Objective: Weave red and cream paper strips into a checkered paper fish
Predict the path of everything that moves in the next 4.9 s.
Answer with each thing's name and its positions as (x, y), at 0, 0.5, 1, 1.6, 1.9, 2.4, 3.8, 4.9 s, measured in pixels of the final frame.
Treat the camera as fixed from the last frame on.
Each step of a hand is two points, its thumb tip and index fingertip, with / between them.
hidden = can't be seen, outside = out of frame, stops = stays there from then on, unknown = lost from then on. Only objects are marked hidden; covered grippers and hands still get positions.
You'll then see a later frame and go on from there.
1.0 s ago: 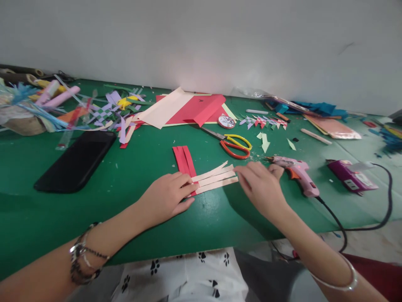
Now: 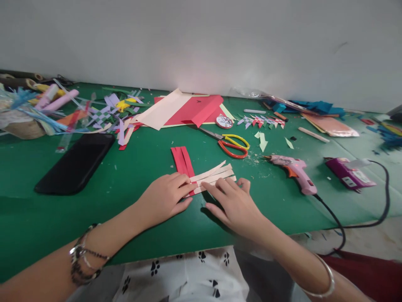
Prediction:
left hand: (190, 196)/(197, 188) (191, 196)/(196, 189) (190, 196)/(196, 188) (190, 196)/(195, 188) (190, 196)/(196, 188) (191, 196)/(197, 186) (186, 197)/(191, 178) (172, 222)/(187, 189)
right hand: (207, 201)/(204, 186) (215, 194)/(214, 183) (225, 186)/(220, 180) (232, 179)/(229, 177) (224, 183)/(220, 180) (205, 190)/(200, 189) (211, 170)/(214, 174) (210, 194)/(204, 184)

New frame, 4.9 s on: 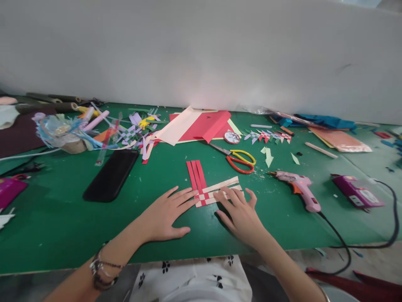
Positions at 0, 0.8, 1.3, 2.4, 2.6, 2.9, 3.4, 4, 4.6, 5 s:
left hand: (187, 229)/(199, 201) (186, 238)/(201, 205) (186, 234)/(200, 205) (200, 207)/(201, 194) (200, 206)/(201, 194) (199, 207)/(200, 197) (202, 204)/(205, 196) (209, 196)/(203, 197) (198, 186)/(201, 197) (196, 188)/(201, 196)
right hand: (219, 207)/(214, 197) (205, 213)/(202, 193) (207, 211)/(204, 198) (206, 204)/(204, 191) (210, 202)/(209, 190) (217, 201)/(215, 190) (226, 190)/(224, 190) (211, 184)/(216, 192) (292, 183)/(301, 185) (289, 188)/(298, 180)

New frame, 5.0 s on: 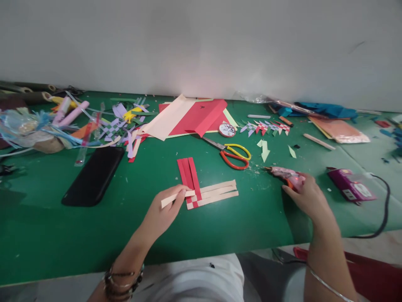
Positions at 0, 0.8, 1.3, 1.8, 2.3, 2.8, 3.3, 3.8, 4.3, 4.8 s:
pink hot glue gun: (294, 178) (228, 181) (226, 183) (229, 182) (239, 181) (249, 179) (257, 179) (266, 179) (278, 177) (294, 183)
right hand: (284, 184)/(294, 175) (232, 196)/(230, 184) (231, 196)/(228, 186) (236, 195)/(232, 186) (245, 194)/(241, 184) (255, 193)/(250, 185) (262, 192)/(258, 184) (270, 192)/(266, 184) (272, 189)/(277, 178) (249, 185)/(253, 173)

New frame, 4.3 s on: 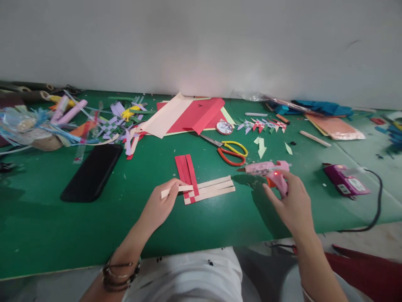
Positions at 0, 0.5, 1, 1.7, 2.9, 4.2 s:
pink hot glue gun: (273, 172) (288, 178) stops
left hand: (180, 183)/(187, 191) (180, 182)/(186, 192) (186, 190)/(188, 195) (194, 196)/(195, 182) stops
right hand: (267, 183)/(272, 173) (245, 179)/(249, 168) (196, 183)/(190, 185) (227, 176)/(223, 178) (233, 181)/(225, 182) (231, 176)/(224, 176)

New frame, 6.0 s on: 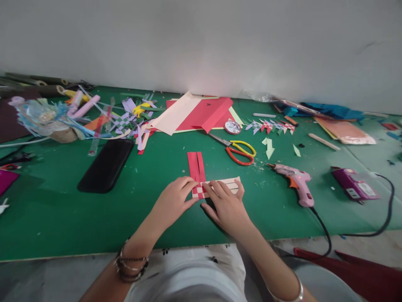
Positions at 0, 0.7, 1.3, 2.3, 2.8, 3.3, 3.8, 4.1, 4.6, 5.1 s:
left hand: (196, 197)/(198, 187) (195, 196)/(196, 187) (193, 196)/(200, 187) (196, 196)/(200, 189) (196, 196)/(200, 189) (198, 194)/(193, 175) (192, 194)/(186, 175) (140, 214)/(139, 192) (115, 228)/(124, 218) (104, 227)/(115, 225)
right hand: (203, 200)/(202, 187) (202, 200)/(201, 184) (210, 198)/(201, 186) (212, 196)/(205, 180) (217, 192)/(214, 177) (221, 189)/(219, 176) (237, 202)/(237, 186) (260, 216)/(254, 209) (268, 221)/(257, 215) (218, 180)/(211, 168)

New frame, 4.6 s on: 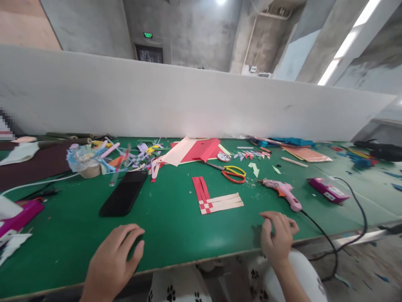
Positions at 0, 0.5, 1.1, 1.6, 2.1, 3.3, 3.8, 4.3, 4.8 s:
red and cream woven paper strips: (209, 200) (209, 200) (206, 201) (199, 207) (204, 196) (198, 198) (184, 175) (208, 202) (210, 205)
left hand: (139, 240)/(144, 235) (133, 235)/(137, 239) (148, 230)/(150, 227) (196, 209)/(196, 209) (200, 197)/(201, 207) (195, 195)/(199, 199) (187, 180)/(185, 175) (196, 199)/(201, 202) (202, 207)/(203, 194)
right hand: (268, 219)/(259, 218) (221, 192)/(214, 184) (218, 211)/(207, 191) (214, 207)/(199, 191) (210, 203)/(206, 175) (219, 181)/(222, 163) (221, 177)/(219, 165) (230, 173)/(230, 165) (219, 185)/(212, 180)

